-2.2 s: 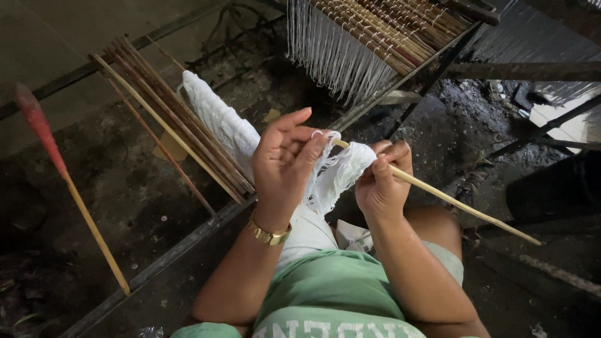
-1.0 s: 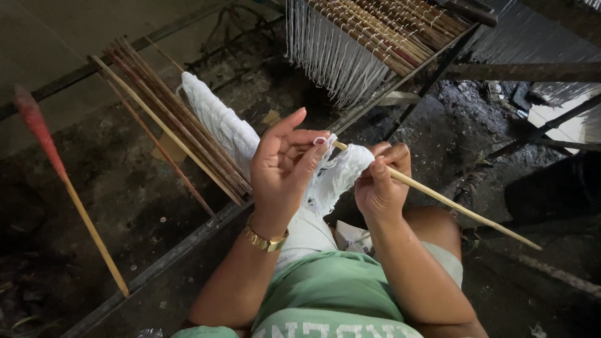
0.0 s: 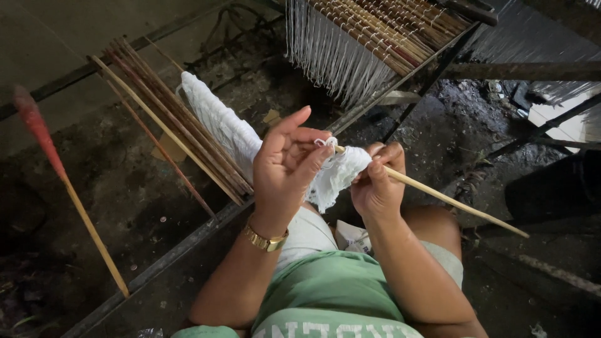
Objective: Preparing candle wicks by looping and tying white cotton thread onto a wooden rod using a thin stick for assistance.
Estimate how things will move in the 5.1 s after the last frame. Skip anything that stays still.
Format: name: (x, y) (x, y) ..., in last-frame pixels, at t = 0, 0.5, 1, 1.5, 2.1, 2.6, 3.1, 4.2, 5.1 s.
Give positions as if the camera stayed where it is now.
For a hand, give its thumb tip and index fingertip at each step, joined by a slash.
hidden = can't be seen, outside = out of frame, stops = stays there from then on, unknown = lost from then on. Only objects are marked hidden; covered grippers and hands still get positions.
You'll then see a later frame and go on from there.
light wooden rod: (427, 190) (414, 180) (417, 179) (430, 188) (447, 211) (441, 206) (443, 206) (436, 199) (431, 200)
left hand: (328, 151)/(305, 109) (327, 148)/(306, 108) (326, 152)/(324, 118) (310, 139)/(294, 110) (339, 161)/(332, 136) (314, 139)/(304, 110) (309, 139)/(296, 110) (326, 147)/(309, 119) (328, 141)/(337, 132)
right hand: (378, 162)/(380, 164) (381, 159)/(378, 161) (377, 166)/(378, 164) (380, 165)/(384, 164) (364, 164)/(376, 165) (364, 166)/(376, 166) (373, 164)/(384, 165) stops

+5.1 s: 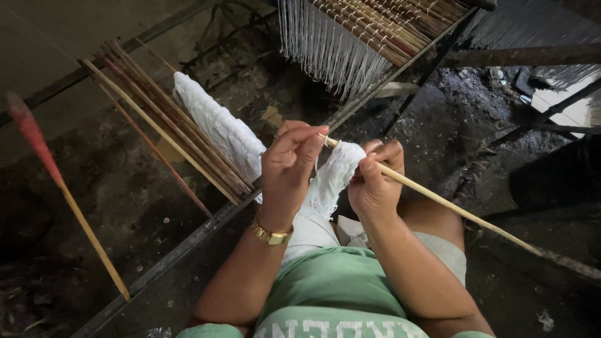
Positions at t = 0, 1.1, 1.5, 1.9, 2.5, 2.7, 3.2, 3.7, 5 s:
light wooden rod: (430, 193) (444, 202) (449, 213) (440, 201) (281, 102) (273, 93) (378, 112) (392, 106) (402, 115)
small bundle of white cotton wicks: (333, 176) (343, 171) (332, 171) (337, 170) (310, 127) (338, 160) (387, 163) (391, 147) (403, 167)
left hand: (321, 138)/(331, 128) (301, 126)/(306, 124) (307, 128)/(312, 124) (317, 142)/(311, 115) (286, 112)/(290, 100) (282, 92)/(283, 81) (323, 95)/(335, 90) (382, 121)/(387, 119) (367, 110)/(379, 115)
right hand: (368, 156)/(376, 159) (378, 154)/(386, 157) (359, 159)/(374, 162) (366, 158)/(376, 159) (502, 171)/(515, 175) (462, 194)/(460, 166) (427, 127)/(423, 120) (416, 130)/(428, 118) (436, 143)/(449, 133)

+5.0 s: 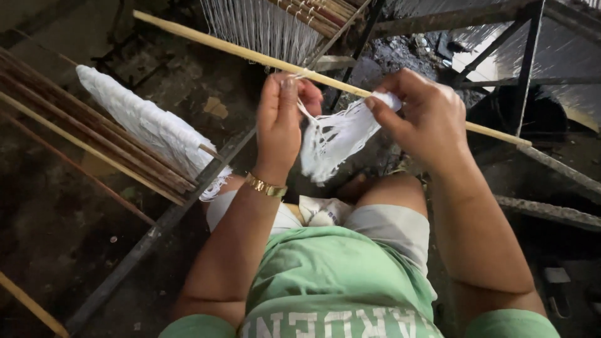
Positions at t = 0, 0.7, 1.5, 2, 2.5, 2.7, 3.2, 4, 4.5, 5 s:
light wooden rod: (333, 84) (312, 88) (342, 82) (360, 81) (381, 51) outside outside (323, 7) (298, 25) (304, 18)
small bundle of white cotton wicks: (343, 136) (363, 148) (362, 141) (344, 122) (401, 114) (430, 69) (470, 41) (390, 101) (383, 118) (372, 111)
left hand: (299, 82)/(312, 86) (364, 124)/(364, 119) (299, 87)/(317, 98) (216, 62)/(229, 60) (230, 61)/(249, 63) (237, 82)/(261, 105) (302, 66)/(316, 67) (399, 58)/(405, 59) (391, 82)/(396, 77) (349, 55)/(359, 57)
right hand: (369, 107)/(380, 96) (369, 111)/(383, 112) (391, 99)/(375, 82) (387, 95)/(389, 90) (440, 64)/(439, 57) outside outside (440, 40)/(437, 32) (404, 58)/(414, 68) (397, 52)/(415, 66)

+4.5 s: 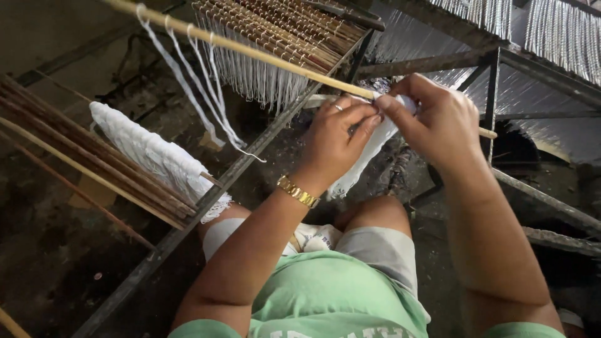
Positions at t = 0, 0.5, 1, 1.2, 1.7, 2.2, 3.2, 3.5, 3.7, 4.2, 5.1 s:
light wooden rod: (296, 69) (301, 64) (299, 58) (285, 63) (281, 53) (284, 56) (283, 63) (275, 66) (282, 62) (285, 62) (326, 42)
small bundle of white cotton wicks: (371, 146) (361, 141) (360, 140) (362, 139) (363, 137) (356, 136) (358, 139) (364, 144) (358, 140) (366, 139) (390, 109)
left hand: (375, 115)/(379, 112) (339, 94)/(348, 95) (331, 87)/(341, 86) (369, 109)/(368, 103) (369, 107)/(364, 99) (339, 95)/(344, 94) (341, 99)/(350, 104) (365, 117)/(365, 104) (339, 98)/(345, 100) (294, 81)/(303, 85) (249, 78)/(262, 85)
right hand: (385, 96)/(395, 105) (379, 92)/(396, 103) (380, 92)/(394, 94) (387, 85)/(388, 85) (381, 83)/(387, 88) (372, 92)/(392, 92) (371, 94)/(396, 99) (366, 95)/(393, 99) (372, 91)/(395, 98) (386, 90)/(399, 98) (411, 66)/(426, 74)

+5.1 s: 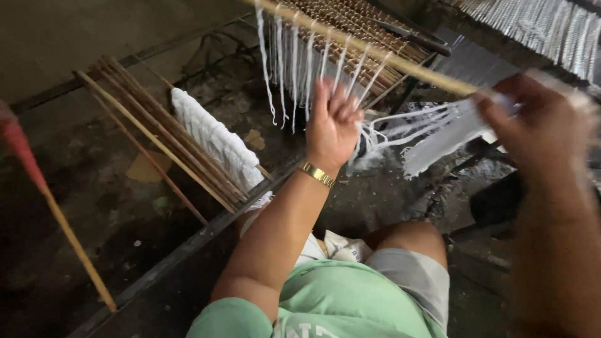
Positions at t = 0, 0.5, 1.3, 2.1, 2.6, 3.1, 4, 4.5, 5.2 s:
light wooden rod: (394, 61) (523, 27) (361, 60) (334, 60) (329, 58) (322, 56) (332, 51) (334, 54) (443, 27)
small bundle of white cotton wicks: (449, 133) (504, 108) (436, 161) (418, 157) (415, 160) (415, 157) (407, 153) (416, 137) (466, 106)
left hand: (319, 85)/(329, 93) (390, 112)/(402, 112) (445, 126)/(453, 120) (430, 121)/(427, 107) (432, 129)/(422, 125) (420, 119)/(422, 119) (358, 80)/(365, 99) (319, 68)/(331, 54) (386, 145)/(388, 148)
right hand: (480, 94)/(494, 104) (562, 41)/(556, 42) (471, 113)/(477, 120) (451, 109)/(456, 117) (444, 113)/(449, 117) (441, 110)/(447, 114) (440, 106)/(435, 103) (450, 103)/(454, 103) (521, 51)/(512, 52)

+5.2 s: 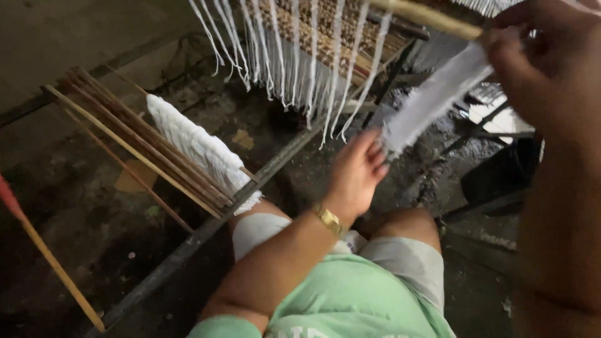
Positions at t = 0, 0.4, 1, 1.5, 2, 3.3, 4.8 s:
light wooden rod: (413, 12) (275, 42) (265, 53) (259, 51) (256, 55) (268, 45) outside
small bundle of white cotton wicks: (441, 92) (405, 156) (394, 154) (391, 157) (389, 158) (416, 255) (416, 255)
left hand: (369, 137)/(370, 139) (394, 89)/(408, 81) (402, 122)/(400, 117) (395, 115)/(400, 118) (370, 99)/(380, 94) (381, 107)/(391, 104) (353, 185)/(345, 191)
right hand: (493, 30)/(484, 32) (440, 91)/(431, 82) (422, 105)/(418, 103) (416, 109)/(415, 104) (411, 114)/(408, 107) (416, 122)/(411, 107) (517, 31)/(481, 16)

